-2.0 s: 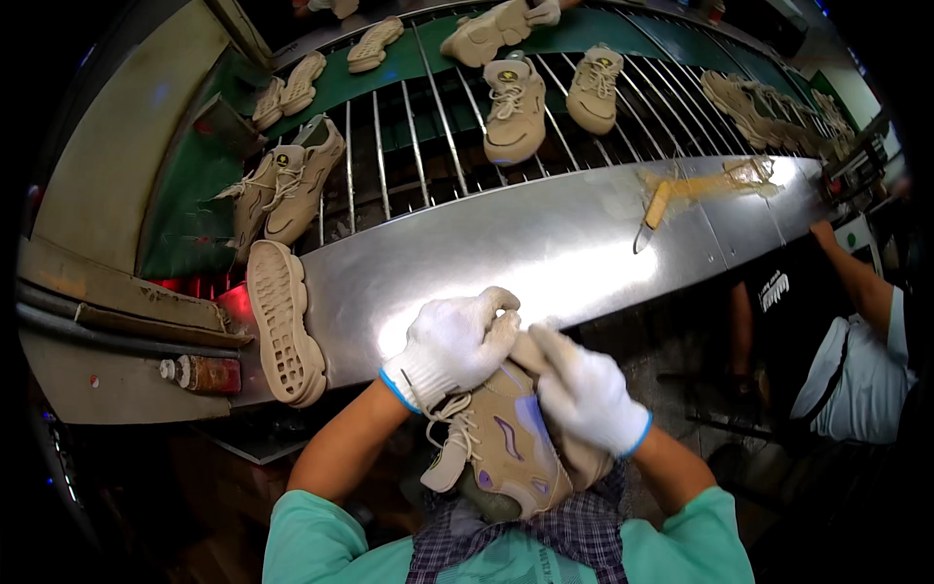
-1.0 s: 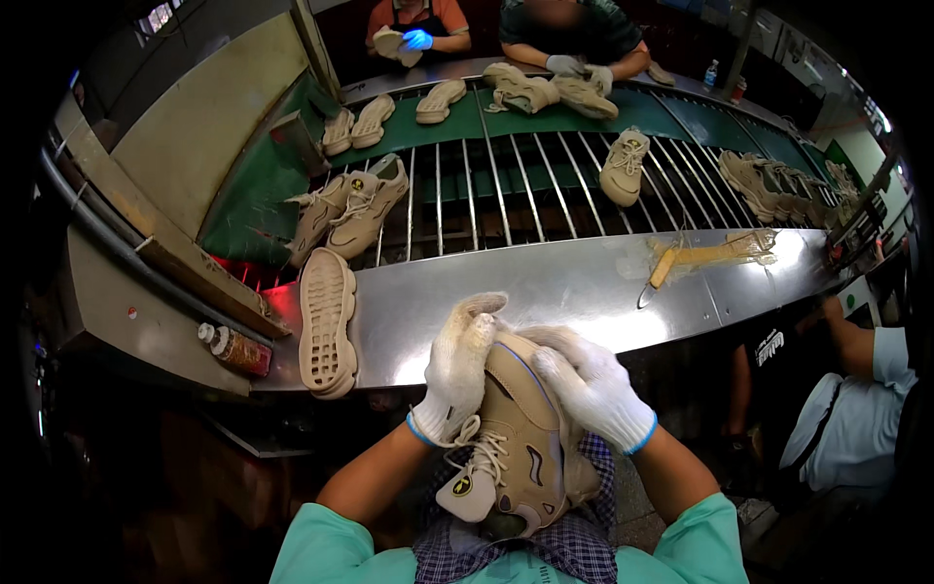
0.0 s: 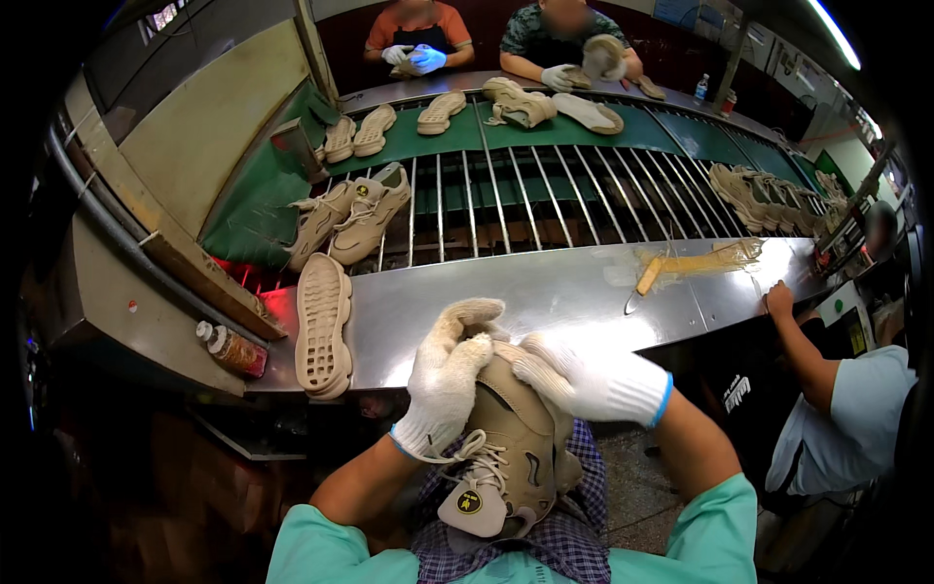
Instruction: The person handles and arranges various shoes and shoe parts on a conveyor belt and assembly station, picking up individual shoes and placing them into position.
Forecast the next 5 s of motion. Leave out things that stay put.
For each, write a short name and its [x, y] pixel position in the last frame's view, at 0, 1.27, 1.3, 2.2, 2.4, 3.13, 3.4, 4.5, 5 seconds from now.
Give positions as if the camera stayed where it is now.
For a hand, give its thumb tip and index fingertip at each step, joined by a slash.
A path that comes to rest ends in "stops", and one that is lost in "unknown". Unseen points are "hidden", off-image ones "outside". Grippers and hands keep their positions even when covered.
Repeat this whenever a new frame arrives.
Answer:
beige sneaker upper with purple trim: [511, 445] [520, 432] [513, 431] [541, 408] [541, 406] [552, 410] [532, 411] [491, 267] [522, 266]
beige rubber sole: [562, 445] [583, 441] [581, 442] [565, 469] [566, 456] [580, 440] [571, 423] [525, 230] [552, 224]
left hand: [485, 349]/[497, 308] [526, 466]/[516, 400] [520, 464]/[512, 399] [544, 495]/[526, 449] [547, 486]/[520, 445] [548, 475]/[512, 405] [509, 435]/[498, 372] [488, 243]/[423, 195] [531, 264]/[483, 196]
right hand: [516, 369]/[532, 361] [580, 417]/[571, 386] [599, 414]/[586, 389] [556, 496]/[575, 438] [551, 488]/[580, 430] [569, 468]/[565, 438] [583, 427]/[551, 405] [527, 237]/[528, 222] [554, 183]/[538, 191]

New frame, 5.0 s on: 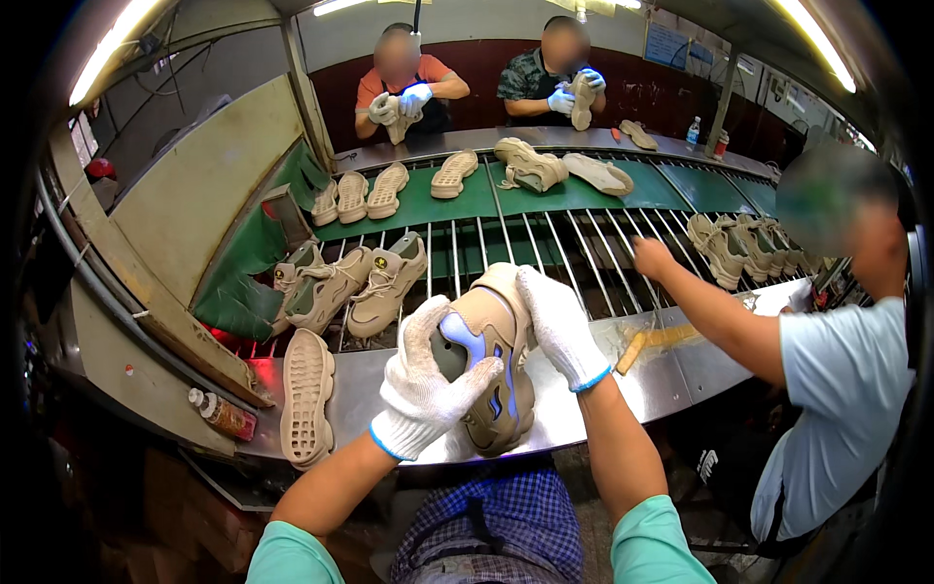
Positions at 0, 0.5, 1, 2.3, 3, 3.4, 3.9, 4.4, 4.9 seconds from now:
beige sneaker upper with purple trim: [486, 365] [487, 360] [474, 356] [476, 396] [434, 421] [433, 412] [429, 423] [418, 414] [421, 427]
beige rubber sole: [517, 321] [514, 315] [506, 325] [499, 359] [455, 388] [450, 381] [454, 398] [448, 395] [452, 477]
left hand: [493, 365]/[442, 303] [493, 352]/[444, 295] [480, 340]/[428, 282] [502, 443]/[498, 393] [471, 475]/[485, 455] [460, 468]/[472, 448] [440, 486]/[457, 466] [436, 476]/[449, 453] [407, 458]/[404, 408]
right hand: [520, 276]/[509, 280] [523, 280]/[519, 285] [499, 289]/[509, 252] [539, 375]/[552, 352] [478, 429]/[512, 404] [427, 361]/[443, 358] [468, 446]/[475, 406] [471, 436]/[471, 411] [472, 428]/[422, 439]

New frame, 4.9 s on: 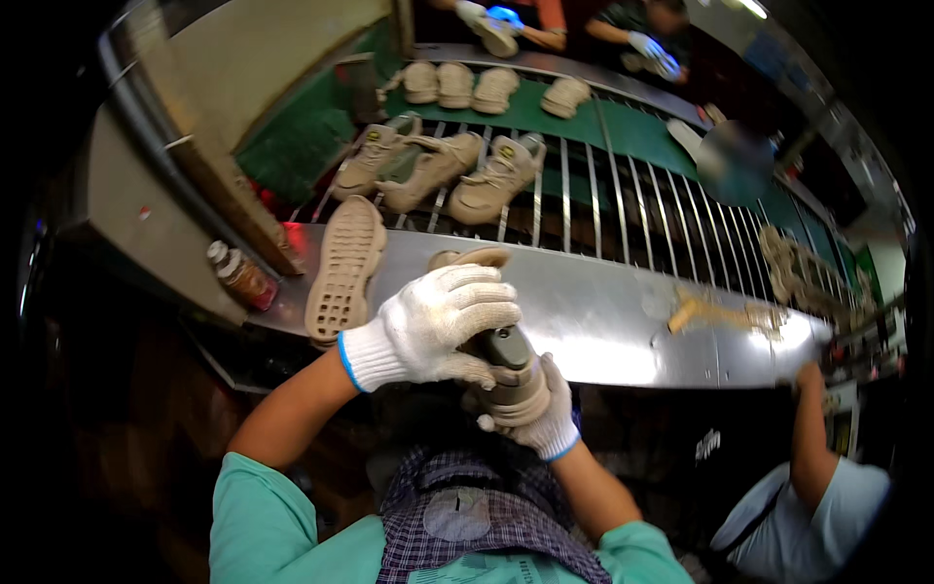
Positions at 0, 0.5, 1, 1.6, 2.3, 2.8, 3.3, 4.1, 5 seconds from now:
beige sneaker upper with purple trim: [489, 339] [613, 206] [631, 216] stops
beige rubber sole: [520, 404] [640, 211] [652, 223] stops
beige sneaker upper with purple trim: [496, 180] [496, 180] [495, 191] [487, 302] [551, 367] [539, 417] [558, 460] [523, 461] [560, 468]
beige rubber sole: [344, 269] [344, 269] [344, 269] [344, 269] [363, 278] [406, 308] [517, 423] [495, 421] [534, 421]
left hand: [491, 372]/[514, 309] [440, 308]/[432, 297] [445, 312]/[441, 303] [509, 317]/[468, 275] [383, 209]/[370, 216] [414, 230]/[417, 241] [518, 386]/[530, 349] [521, 449]/[538, 378] [521, 449]/[544, 384]
right hand: [545, 353]/[488, 352] [623, 244]/[657, 224] [495, 174]/[515, 166] [552, 286]/[567, 286] [546, 322]/[516, 331] [580, 394]/[542, 392] [605, 437]/[566, 426] [545, 443]/[511, 438] [580, 446]/[547, 434]

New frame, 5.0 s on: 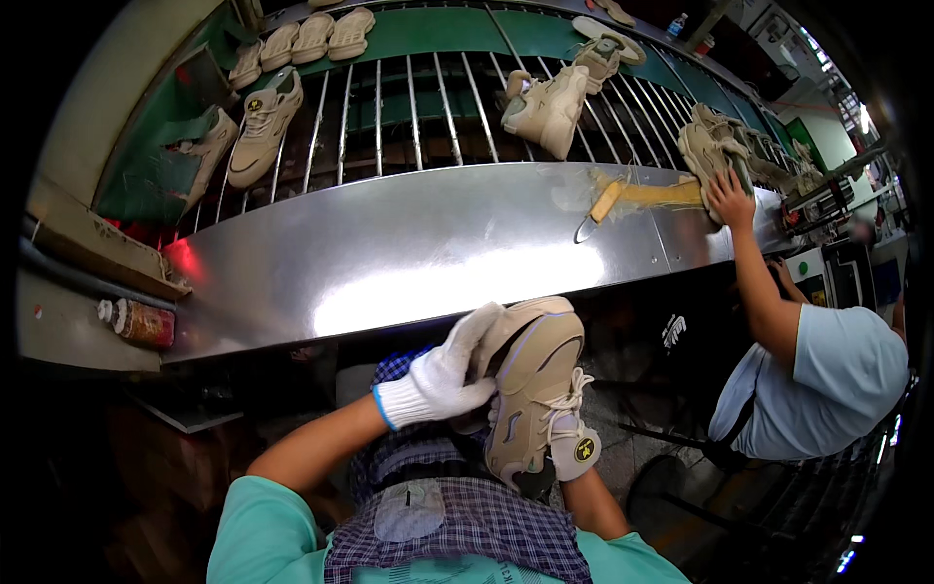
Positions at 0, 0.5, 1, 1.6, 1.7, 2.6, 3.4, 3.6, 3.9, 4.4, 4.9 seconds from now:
beige sneaker upper with purple trim: [537, 394] [533, 406] [532, 404] [538, 394] [507, 371] [392, 401] [387, 405] [393, 421] [391, 418] [375, 421] [374, 408]
beige rubber sole: [493, 350] [493, 362] [501, 364] [501, 353] [465, 334] [431, 339] [454, 395] [450, 387] [459, 420] [437, 407] [433, 414]
left hand: [489, 386]/[490, 308] [480, 391]/[498, 334] [489, 397]/[509, 341] [472, 434]/[489, 391] [431, 396]/[434, 325] [359, 274]/[387, 270] [367, 279]/[379, 290] [403, 312]/[403, 307] [402, 303]/[397, 307] [392, 295]/[383, 307] [330, 270]/[346, 274]
right hand: [551, 362]/[513, 359] [551, 359]/[510, 354] [556, 376]/[513, 368] [560, 363]/[515, 352] [539, 340]/[492, 333] [453, 373]/[436, 324] [423, 355]/[432, 303] [437, 405]/[445, 332] [435, 354]/[430, 303] [424, 408]/[398, 354] [397, 342]/[398, 303]

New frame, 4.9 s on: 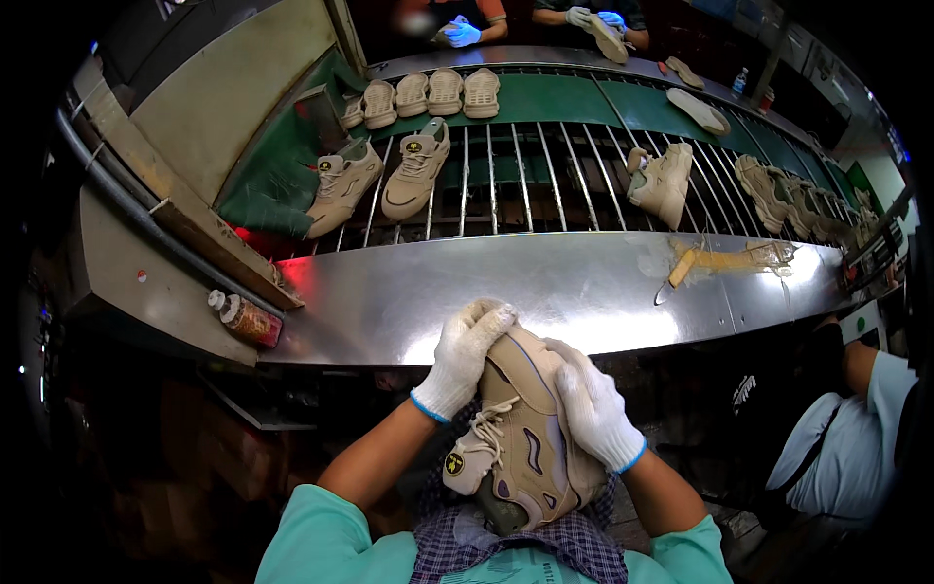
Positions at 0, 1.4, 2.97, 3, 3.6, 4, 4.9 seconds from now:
beige sneaker upper with purple trim: [522, 431] [479, 378] [539, 399] [539, 399] [541, 405] [515, 329] [465, 234]
beige rubber sole: [575, 438] [527, 413] [553, 445] [553, 444] [567, 436] [578, 301] [505, 211]
left hand: [501, 307]/[509, 313] [444, 306]/[487, 320] [532, 472]/[508, 434] [532, 471]/[508, 434] [495, 444]/[490, 357] [497, 322]/[474, 218] [462, 220]/[405, 175]
right hand: [559, 373]/[554, 343] [566, 469]/[555, 407] [536, 475]/[576, 425] [536, 475]/[575, 425] [556, 469]/[543, 419] [571, 288]/[541, 282] [489, 210]/[513, 216]

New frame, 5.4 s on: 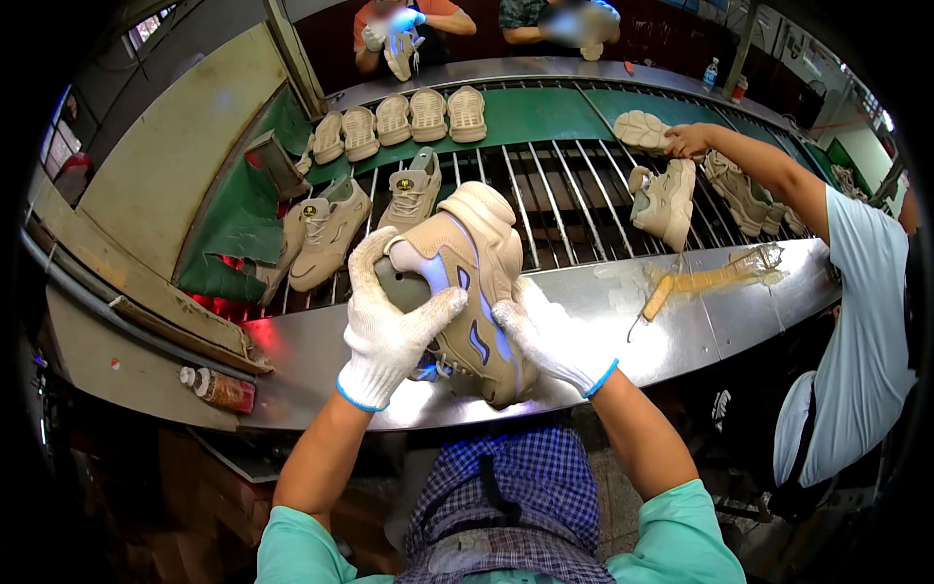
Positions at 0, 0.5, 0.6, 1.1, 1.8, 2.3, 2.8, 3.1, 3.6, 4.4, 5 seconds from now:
beige sneaker upper with purple trim: [460, 304] [456, 301] [459, 304] [464, 304] [416, 304] [493, 360] [490, 402] [451, 390] [415, 381] [391, 370] [385, 376]
beige rubber sole: [504, 270] [502, 264] [513, 259] [498, 273] [447, 244] [537, 297] [518, 358] [481, 358] [448, 353] [416, 332] [406, 338]
left hand: [456, 296]/[388, 234] [456, 301]/[383, 238] [465, 321]/[390, 243] [485, 317]/[420, 238] [423, 291]/[350, 240] [499, 416]/[457, 352] [520, 473]/[522, 420] [483, 464]/[496, 424] [463, 449]/[479, 430] [441, 426]/[446, 409] [433, 431]/[436, 417]
right hand: [495, 307]/[509, 278] [524, 358]/[520, 323] [529, 311]/[521, 273] [477, 201]/[501, 190] [436, 253]/[469, 196] [545, 324]/[555, 264] [578, 375]/[591, 342] [532, 389]/[555, 363] [478, 397]/[508, 364] [425, 338]/[445, 331] [410, 357]/[440, 343]

